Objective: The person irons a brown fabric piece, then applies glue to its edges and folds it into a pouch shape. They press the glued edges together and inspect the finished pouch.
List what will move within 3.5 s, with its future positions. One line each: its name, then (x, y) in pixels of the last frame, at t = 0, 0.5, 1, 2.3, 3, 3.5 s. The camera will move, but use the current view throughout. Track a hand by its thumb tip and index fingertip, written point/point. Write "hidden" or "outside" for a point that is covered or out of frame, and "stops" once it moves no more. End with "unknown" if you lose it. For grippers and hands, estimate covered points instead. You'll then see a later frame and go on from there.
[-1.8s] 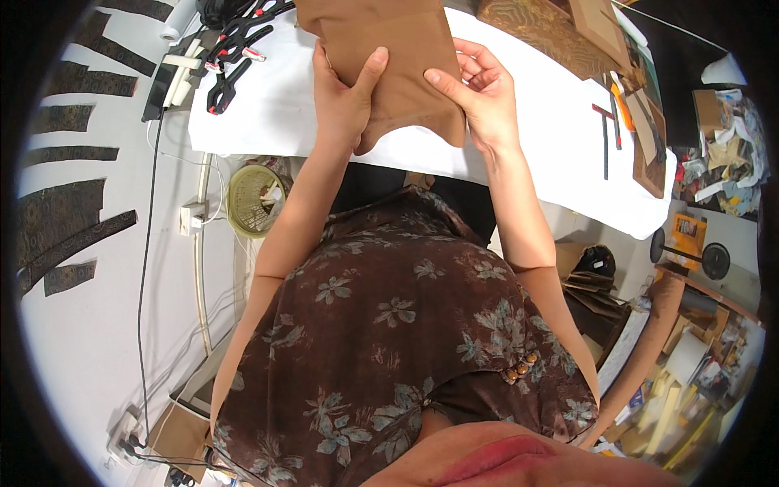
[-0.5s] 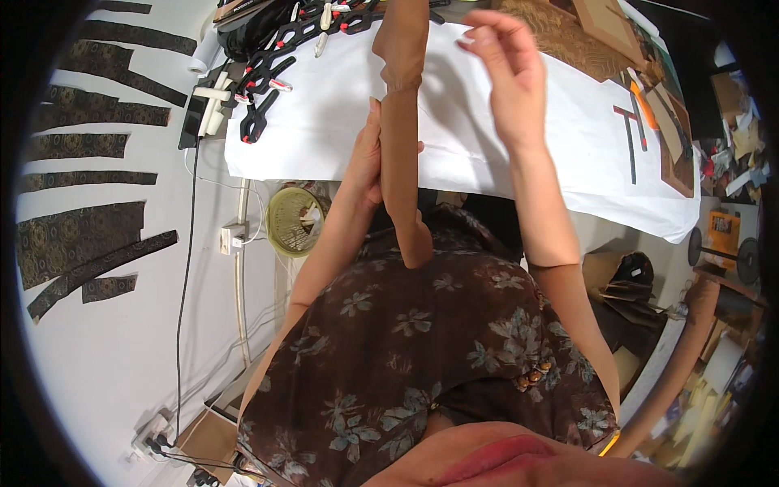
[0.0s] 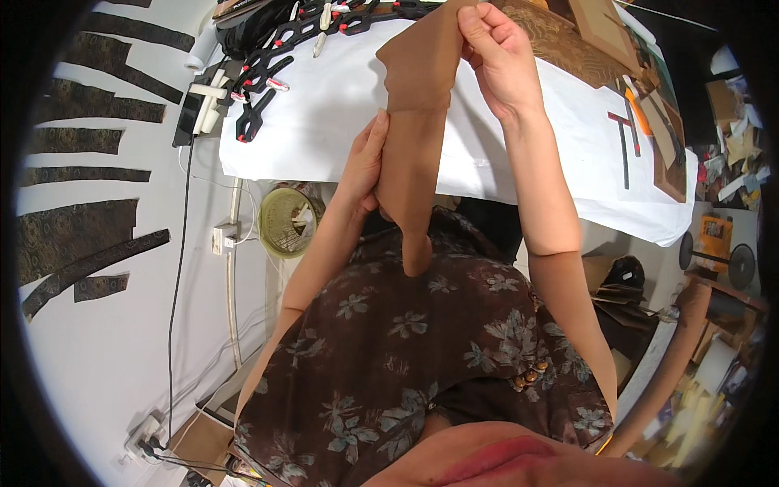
brown fabric-covered panel: (416, 119) (402, 104) (426, 89) (425, 94) (460, 65) (424, 105)
left hand: (376, 104)/(410, 120) (368, 101)/(343, 92) (322, 98)/(336, 86) (350, 105)/(371, 107) (395, 102)/(417, 92) (324, 57)/(356, 46)
right hand: (462, 9)/(456, 18) (475, 57)/(464, 62) (479, 98)/(467, 98) (481, 95)/(461, 100) (421, 108)/(433, 97) (517, 50)/(484, 56)

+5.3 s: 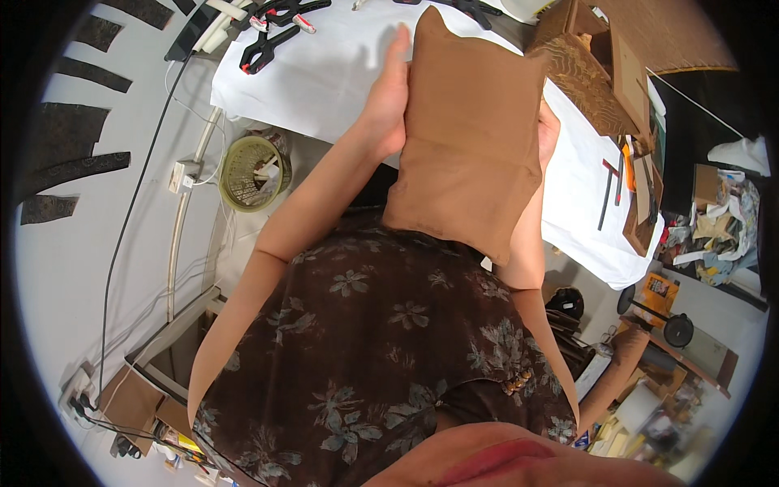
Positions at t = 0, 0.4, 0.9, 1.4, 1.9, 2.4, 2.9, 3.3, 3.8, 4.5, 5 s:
brown fabric-covered panel: (470, 134) (470, 130) (470, 134) (465, 120) (460, 122) (454, 122) (443, 124) (445, 124) (445, 124) (453, 120) (455, 117)
left hand: (402, 30)/(460, 55) (410, 30)/(461, 59) (411, 31)/(456, 61) (415, 57)/(392, 40) (421, 61)/(430, 44) (435, 64)/(415, 34) (408, 29)/(399, 25) (422, 24)/(414, 19) (418, 29)/(413, 19) (383, 46)/(375, 34) (311, 36)/(353, 29)
right hand: (525, 90)/(524, 77) (529, 89)/(516, 74) (523, 83)/(510, 69) (475, 45)/(464, 56) (456, 48)/(445, 51) (455, 46)/(450, 60) (447, 46)/(440, 63) (445, 47)/(440, 64) (445, 41)/(436, 51) (494, 94)/(510, 77) (514, 95)/(522, 77)

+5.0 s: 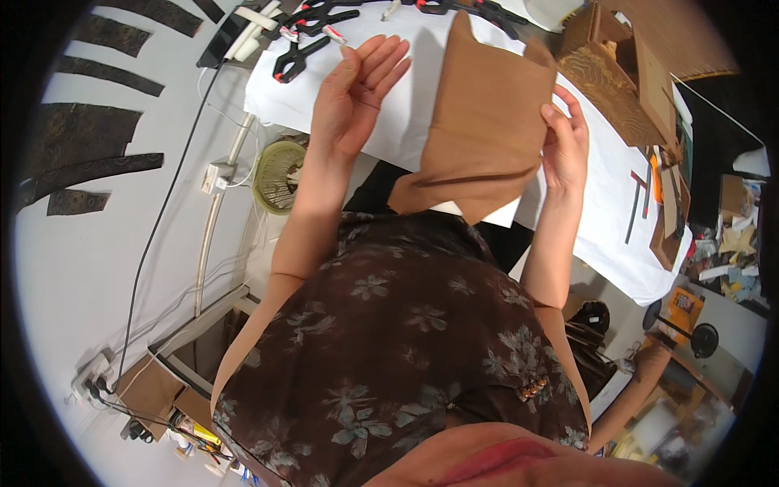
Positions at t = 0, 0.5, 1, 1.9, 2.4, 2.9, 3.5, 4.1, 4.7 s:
brown fabric-covered panel: (484, 128) (487, 124) (480, 117) (478, 118) (476, 115) stops
left hand: (341, 47)/(382, 40) (356, 64)/(367, 54) (244, 61)/(274, 90) (236, 80)/(240, 76) (211, 92)/(226, 79) (221, 91)/(222, 84) (197, 141)/(187, 135) (184, 145)/(183, 135) (182, 133)/(187, 127)
right hand: (542, 106)/(549, 88) (542, 106)/(548, 88) (533, 99)/(538, 79) (529, 96)/(535, 76) stops

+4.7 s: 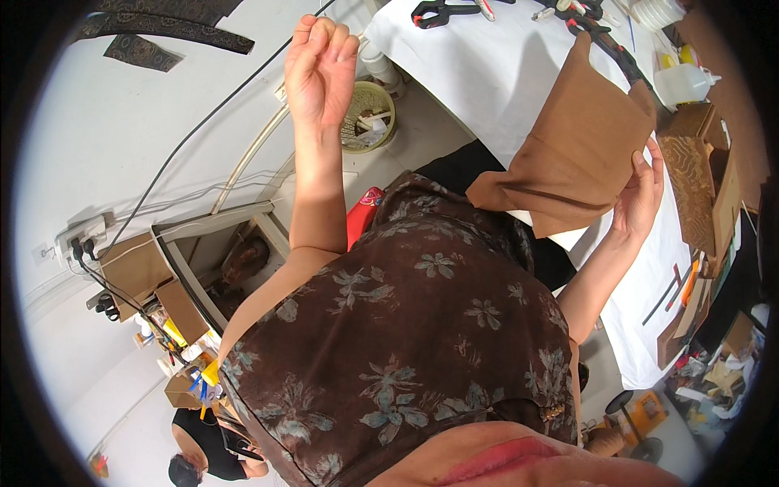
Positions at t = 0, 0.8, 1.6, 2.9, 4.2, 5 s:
brown fabric-covered panel: (584, 144) (569, 147) (548, 133) (533, 86) (565, 159) (574, 168)
left hand: (305, 22)/(314, 19) (412, 42)/(387, 0) (523, 68)/(553, 93) (470, 10)/(486, 15) (534, 71)/(558, 95) (557, 81)/(576, 115)
right hand: (637, 153)/(641, 137) (626, 150)/(635, 134) (625, 148)/(615, 135) (593, 156)/(587, 169) (634, 152)/(615, 132) (621, 165)/(609, 141)

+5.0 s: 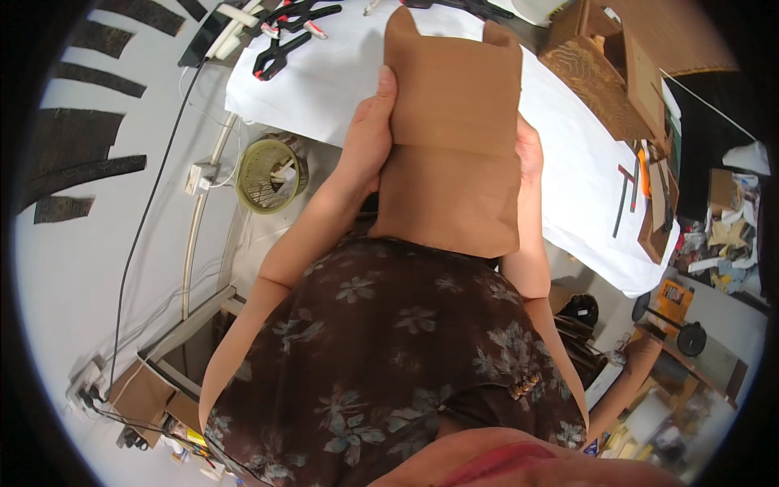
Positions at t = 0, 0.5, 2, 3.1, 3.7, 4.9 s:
brown fabric-covered panel: (453, 136) (444, 143) (458, 153) (458, 146) stops
left hand: (387, 68)/(431, 86) (377, 71)/(419, 78) (389, 76)/(427, 83) (389, 72)/(430, 91) (402, 96)/(440, 108) (438, 116)/(440, 113)
right hand: (503, 107)/(481, 90) (497, 104)/(469, 90) (513, 95)/(485, 74) (516, 115)/(488, 97) (529, 119)/(496, 101) (536, 130)/(487, 100)

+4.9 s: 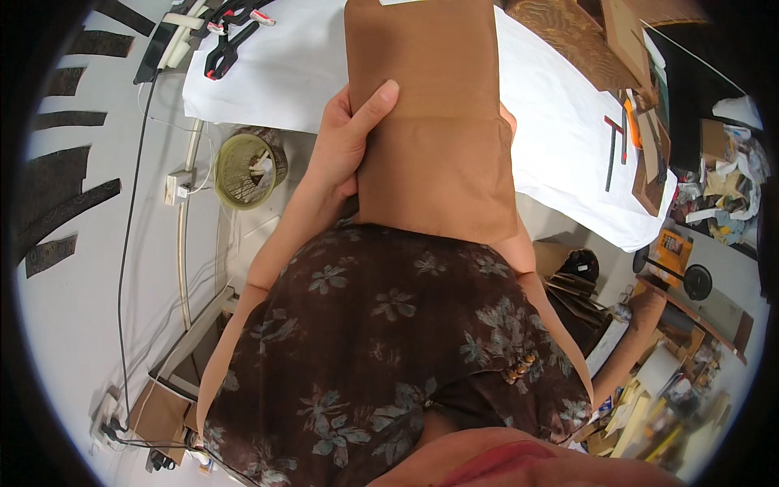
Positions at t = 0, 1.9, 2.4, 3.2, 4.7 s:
brown fabric-covered panel: (428, 110) (444, 86) (447, 81) (436, 85) (420, 88)
left hand: (394, 81)/(400, 79) (418, 39)/outside (414, 53)/outside (408, 52)/outside (392, 57)/outside
right hand: (508, 83)/(450, 57) (447, 30)/(438, 50) (452, 9)/(436, 19) (456, 13)/(431, 21) (428, 17)/(413, 29)

